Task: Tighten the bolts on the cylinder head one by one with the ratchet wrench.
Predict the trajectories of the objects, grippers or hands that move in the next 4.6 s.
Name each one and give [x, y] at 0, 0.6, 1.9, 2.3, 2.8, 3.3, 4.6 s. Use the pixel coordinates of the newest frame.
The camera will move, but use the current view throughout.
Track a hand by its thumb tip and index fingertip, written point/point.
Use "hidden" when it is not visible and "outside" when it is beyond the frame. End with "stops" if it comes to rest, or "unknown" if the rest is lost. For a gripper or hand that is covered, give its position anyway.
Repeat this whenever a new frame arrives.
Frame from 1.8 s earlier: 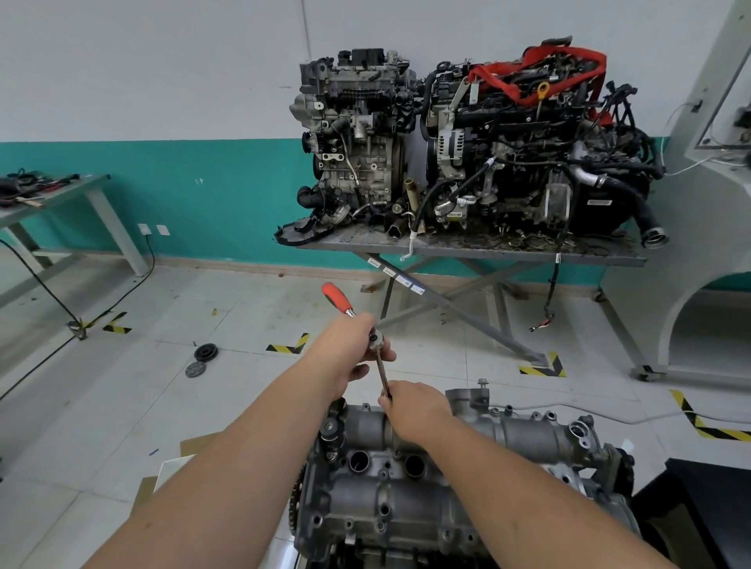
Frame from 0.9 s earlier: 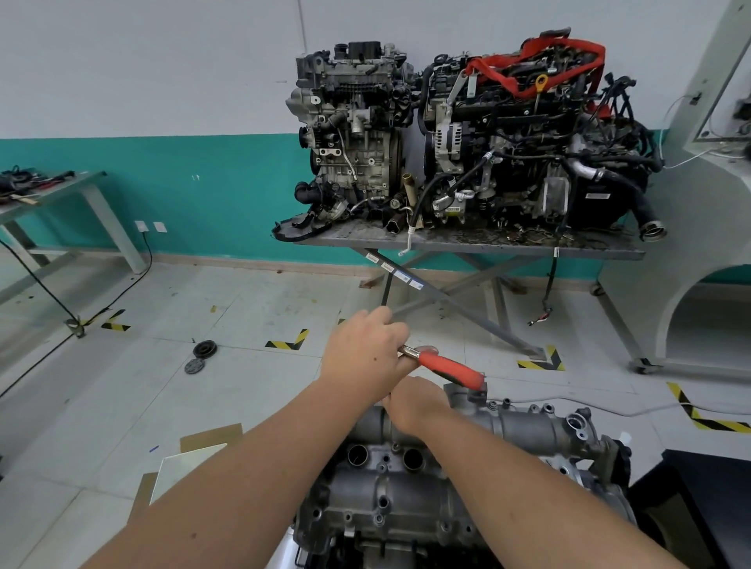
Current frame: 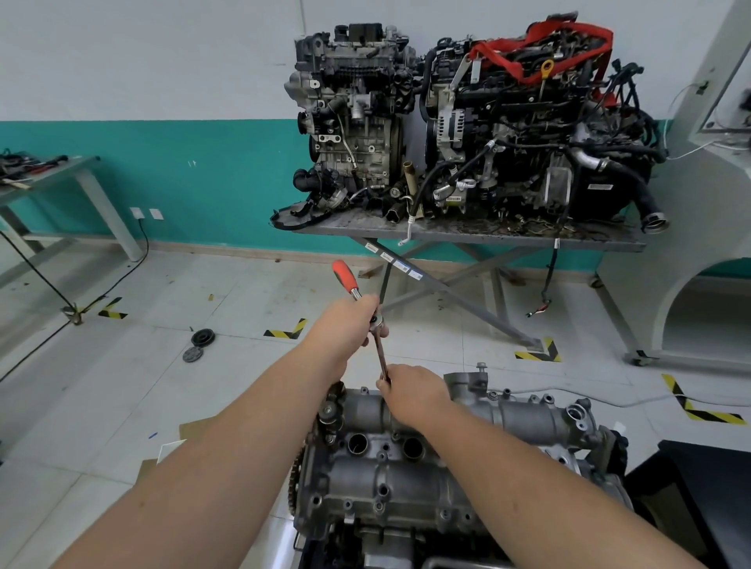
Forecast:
red-handled ratchet wrench with extension: [357, 294] [369, 275] [430, 331] [440, 332] [493, 340] [514, 430] [501, 358]
left hand: [372, 298]/[379, 316] [398, 270]/[416, 289] [456, 346]/[471, 343] [467, 353]/[479, 350] [479, 359]/[482, 376] [518, 411]/[479, 399] [431, 424]/[439, 416]
right hand: [381, 376]/[386, 381] [389, 368]/[397, 382] [437, 431]/[451, 448] [440, 436]/[451, 452] [436, 432]/[443, 454] [458, 432]/[453, 438] [446, 345]/[451, 342]

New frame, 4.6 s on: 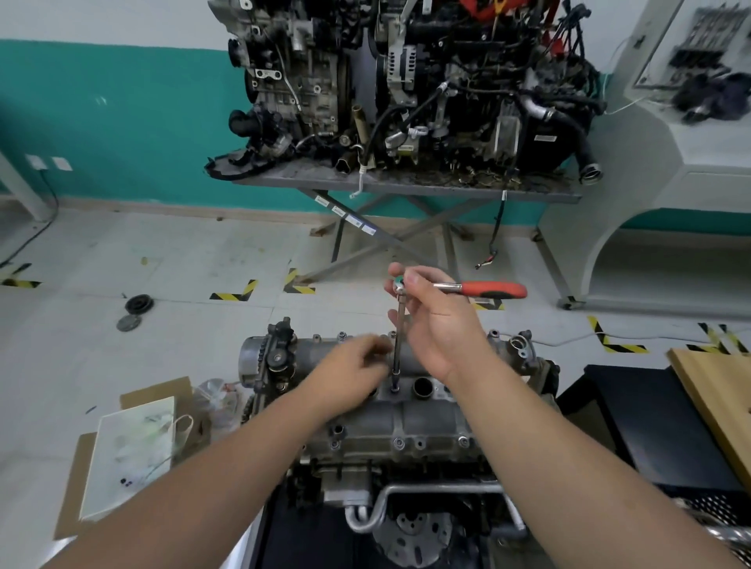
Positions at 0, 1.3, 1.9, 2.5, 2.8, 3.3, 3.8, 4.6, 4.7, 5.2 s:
red-handled ratchet wrench with extension: [452, 289] [409, 323] [355, 284] [421, 313] [357, 322] [389, 277] [430, 320] [383, 281] [409, 281] [368, 330]
left hand: [385, 363]/[393, 355] [395, 367]/[401, 364] [400, 371]/[399, 380] [398, 370]/[399, 370] [400, 365]/[405, 359] [399, 372]/[401, 376] [398, 370]/[400, 369] [403, 371]/[399, 383] [400, 369]/[400, 378] [396, 365]/[401, 359]
right hand: [397, 279]/[403, 275] [373, 295]/[360, 278] [369, 284]/[382, 303] [381, 284]/[366, 266] [371, 314]/[364, 294] [386, 295]/[381, 302] [385, 286]/[370, 271] [363, 304]/[357, 311] [369, 301]/[360, 302] [390, 316]/[370, 300]

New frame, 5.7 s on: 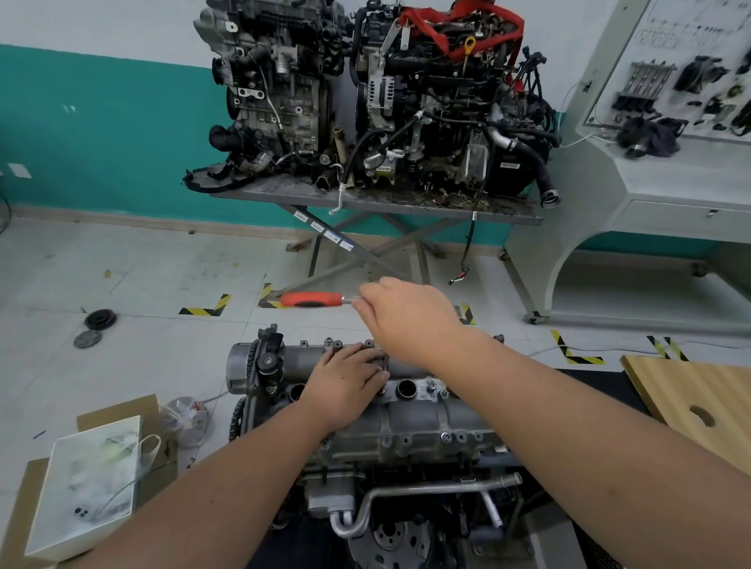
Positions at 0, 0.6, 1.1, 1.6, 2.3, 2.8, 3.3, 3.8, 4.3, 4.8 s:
red-handled ratchet wrench with extension: [346, 300] [416, 321] [346, 309] [448, 307] [388, 346] [367, 337] [374, 281] [408, 325] [346, 296] [393, 283]
left hand: [384, 370]/[387, 377] [385, 370]/[387, 371] [383, 372]/[386, 371] [385, 371]/[387, 371] [379, 374]/[383, 357] [388, 374]/[389, 378] [385, 374]/[385, 377] [382, 373]/[385, 370] [383, 374]/[382, 378] [384, 377]/[382, 380]
right hand: [355, 292]/[368, 300] [386, 293]/[373, 282] [354, 302]/[357, 287] [397, 285]/[411, 292] [379, 327]/[367, 301] [377, 321]/[365, 300] [381, 285]/[376, 305] [381, 296]/[371, 278] [357, 290]/[366, 295] [374, 294]/[369, 294]

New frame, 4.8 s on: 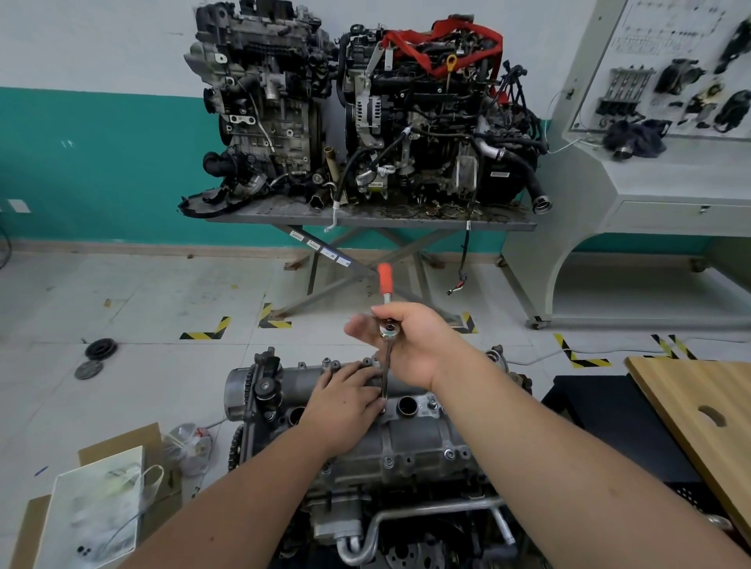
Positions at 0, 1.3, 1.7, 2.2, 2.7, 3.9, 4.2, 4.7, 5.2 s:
red-handled ratchet wrench with extension: [387, 300] [378, 303] [415, 304] [339, 318] [355, 310] [350, 317] [349, 314] [356, 296] [409, 288]
left hand: [383, 395]/[383, 398] [385, 397]/[383, 402] [386, 395]/[384, 397] [386, 399]/[370, 414] [386, 396]/[378, 406] [386, 395]/[372, 402] [383, 394]/[372, 406] [394, 381]/[384, 396] [448, 370]/[424, 394]
right hand: [367, 313]/[363, 313] [366, 326]/[361, 326] [389, 308]/[386, 305] [337, 334]/[332, 342] [343, 315]/[347, 325] [335, 320]/[341, 324] [335, 319]/[341, 322] [343, 303]/[354, 308] [401, 293]/[411, 299]

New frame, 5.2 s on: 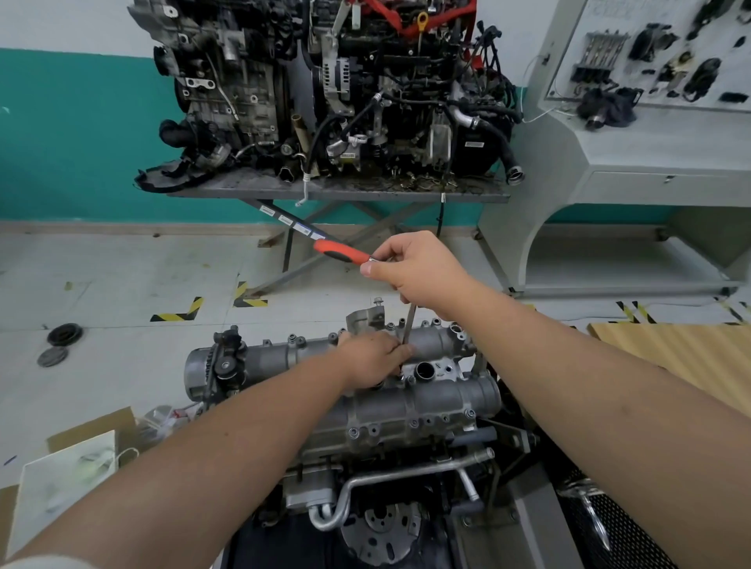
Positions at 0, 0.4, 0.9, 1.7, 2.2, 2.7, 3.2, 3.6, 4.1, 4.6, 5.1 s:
red-handled ratchet wrench with extension: [371, 260] [368, 265] [365, 270] [442, 279] [401, 323] [354, 281] [415, 263] [435, 303] [373, 301] [392, 262] [394, 310]
left hand: [412, 341]/[389, 366] [411, 343]/[389, 368] [411, 350]/[391, 371] [401, 358]/[391, 371] [396, 357]/[391, 367] [398, 355]/[389, 372] stops
right hand: [359, 266]/[371, 271] [357, 268]/[369, 274] [358, 273]/[367, 278] [395, 269]/[412, 279] [393, 293]/[386, 278] [370, 276]/[391, 299] [387, 284]/[398, 274] [408, 271]/[392, 244] [377, 304]/[375, 269] [379, 278]/[376, 282] [403, 295]/[382, 278]

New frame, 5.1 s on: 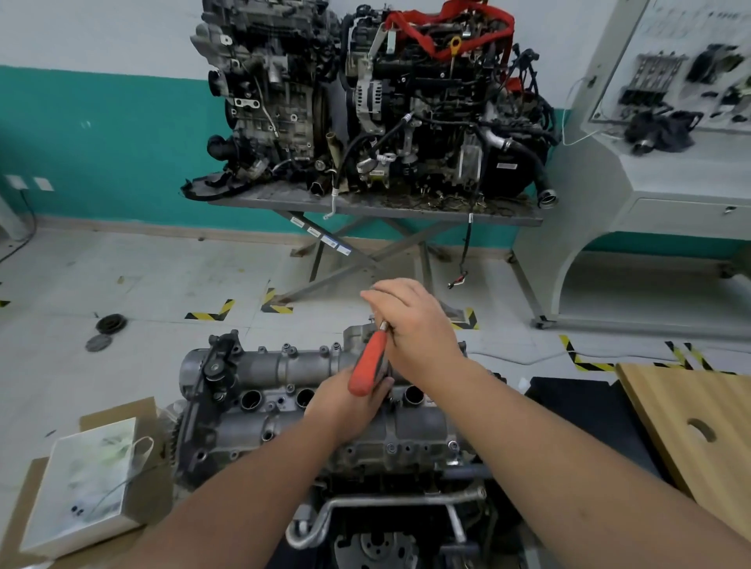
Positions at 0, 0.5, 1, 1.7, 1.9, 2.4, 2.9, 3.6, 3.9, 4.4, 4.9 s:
red-handled ratchet wrench with extension: [383, 328] [364, 328] [354, 293] [375, 337] [360, 323] [365, 288] [384, 338] [361, 291] [405, 286] [365, 325] [351, 321]
left hand: [390, 375]/[386, 372] [387, 375]/[375, 387] [391, 381]/[378, 393] [392, 380]/[391, 375] [390, 378]/[382, 381] [392, 382]/[377, 391] [385, 379]/[382, 373] [392, 380]/[376, 392] [393, 379]/[377, 391] [392, 377]/[381, 387] [391, 376]/[385, 378]
right hand: [386, 314]/[367, 295] [369, 326]/[351, 286] [361, 295]/[366, 319] [389, 322]/[368, 304] [360, 324]/[367, 289] [369, 291]/[370, 314] [375, 316]/[359, 295] [367, 289]/[381, 309] [374, 293]/[368, 297] [381, 322]/[373, 302] [358, 319]/[358, 295]

